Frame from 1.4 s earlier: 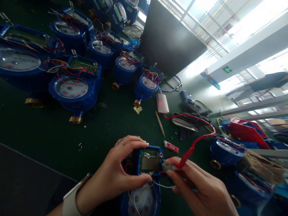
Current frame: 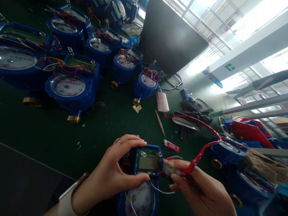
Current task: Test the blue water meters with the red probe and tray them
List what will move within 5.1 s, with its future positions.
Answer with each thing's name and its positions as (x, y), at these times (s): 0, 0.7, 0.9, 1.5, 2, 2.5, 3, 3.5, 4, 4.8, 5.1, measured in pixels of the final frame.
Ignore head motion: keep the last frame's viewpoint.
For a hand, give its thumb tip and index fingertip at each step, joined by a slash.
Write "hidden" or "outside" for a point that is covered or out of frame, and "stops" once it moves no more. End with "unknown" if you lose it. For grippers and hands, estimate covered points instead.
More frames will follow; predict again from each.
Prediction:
blue water meter: (142, 180) (141, 181) (141, 181) (141, 182) (142, 182) (142, 178) (143, 173) (143, 170) (143, 170) (142, 175) (143, 182)
red probe with cable: (195, 162) (188, 156) (186, 155) (186, 155) (184, 153) (181, 148) (179, 148) (177, 144) (176, 145) (181, 148) (207, 153)
right hand: (173, 176)/(168, 165) (170, 170)/(164, 164) (169, 170)/(162, 166) (168, 171)/(162, 165) (167, 169)/(161, 165) (166, 166)/(161, 169) (167, 164)/(163, 174) (163, 162)/(163, 172) (164, 162)/(162, 172) (168, 166)/(161, 166) (182, 170)/(169, 160)

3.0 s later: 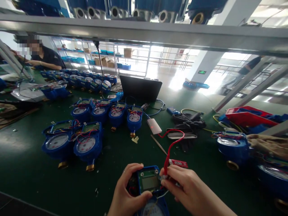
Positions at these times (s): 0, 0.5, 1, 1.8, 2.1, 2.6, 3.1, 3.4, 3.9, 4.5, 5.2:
blue water meter: (150, 195) (150, 192) (150, 192) (150, 197) (151, 203) (150, 203) (149, 202) (149, 203) stops
red probe with cable: (167, 161) (167, 158) (166, 159) (168, 161) (180, 156) (176, 164) (177, 163) (176, 164) (171, 162) (172, 162) (176, 163)
right hand: (163, 178)/(163, 188) (162, 178)/(165, 188) (163, 179)/(164, 188) (163, 179)/(160, 182) (168, 176)/(163, 173) (167, 183)/(164, 180) (168, 184)/(165, 181) (168, 184)/(164, 180) (164, 182)/(161, 182) (165, 182)/(162, 181) (169, 183)/(164, 180)

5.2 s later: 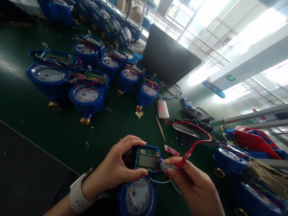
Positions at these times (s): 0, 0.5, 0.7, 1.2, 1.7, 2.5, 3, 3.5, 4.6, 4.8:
red probe with cable: (187, 155) (183, 154) (183, 153) (183, 153) (183, 152) (183, 152) (181, 152) (181, 151) (210, 158) (223, 176)
left hand: (147, 174)/(147, 146) (147, 172)/(147, 145) (147, 171)/(148, 145) (147, 172)/(147, 146) (147, 171)/(148, 146) (147, 171)/(148, 146) (147, 170)/(148, 146) (146, 170)/(147, 146) (147, 171)/(147, 146) (146, 165)/(145, 138)
right hand: (168, 168)/(164, 164) (166, 168)/(162, 163) (165, 167)/(161, 164) (165, 167)/(161, 162) (165, 167)/(161, 163) (165, 166)/(161, 164) (165, 166)/(161, 164) (165, 165)/(160, 164) (185, 168)/(175, 161) (197, 185)/(188, 172)

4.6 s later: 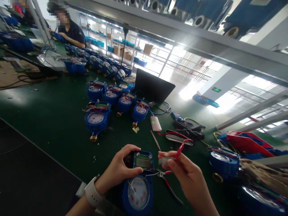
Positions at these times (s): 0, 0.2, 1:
red probe with cable: (180, 150) (184, 157) (193, 159)
left hand: (142, 170)/(142, 151) (139, 160)/(139, 144) (155, 167)/(151, 182)
right hand: (165, 159)/(161, 157) (170, 167)/(166, 161) (185, 167)/(176, 158)

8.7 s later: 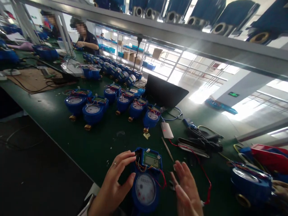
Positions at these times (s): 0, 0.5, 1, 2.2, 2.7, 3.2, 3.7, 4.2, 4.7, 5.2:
red and gray cutting pliers: (173, 185) hidden hidden (183, 195) (193, 187) (194, 192) (171, 189) (165, 179) (160, 183) (161, 194)
left hand: (131, 171)/(136, 159) (132, 166)/(141, 154) (137, 157)/(138, 160) (134, 172)/(133, 166) (134, 171)/(132, 167) (140, 175)/(133, 173) (135, 166)/(133, 165) (138, 168)/(134, 166) (137, 168)/(135, 170) (139, 180)/(144, 178)
right hand: (174, 179)/(174, 163) (155, 169)/(155, 151) (157, 158)/(164, 143) (182, 192)/(183, 192) (197, 190)/(196, 198) (202, 193)/(184, 186) (169, 196)/(159, 195) (161, 186)/(159, 196) (160, 195)/(152, 197) (162, 208)/(151, 213)

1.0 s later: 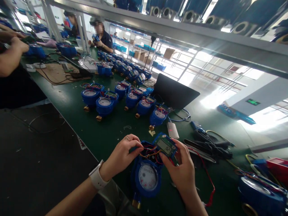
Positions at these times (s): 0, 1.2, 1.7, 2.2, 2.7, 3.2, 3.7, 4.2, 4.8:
red and gray cutting pliers: hidden (184, 193) (196, 186) (197, 186) (174, 180) (169, 170) (164, 173) (164, 182) (173, 180)
left hand: (143, 148)/(143, 151) (140, 161)/(139, 157) (140, 160)/(138, 156) (145, 164)/(139, 162) (141, 156)/(139, 155) (144, 158)/(140, 156) (143, 157)/(141, 159) (144, 168)/(149, 167) (147, 162)/(143, 159)
right hand: (162, 152)/(169, 140) (184, 189)/(184, 190) (199, 189)/(197, 197) (204, 188)/(187, 180) (171, 184)/(162, 183) (165, 174)/(162, 182) (163, 182)/(156, 183) (164, 193)/(154, 195) (171, 183)/(169, 192)

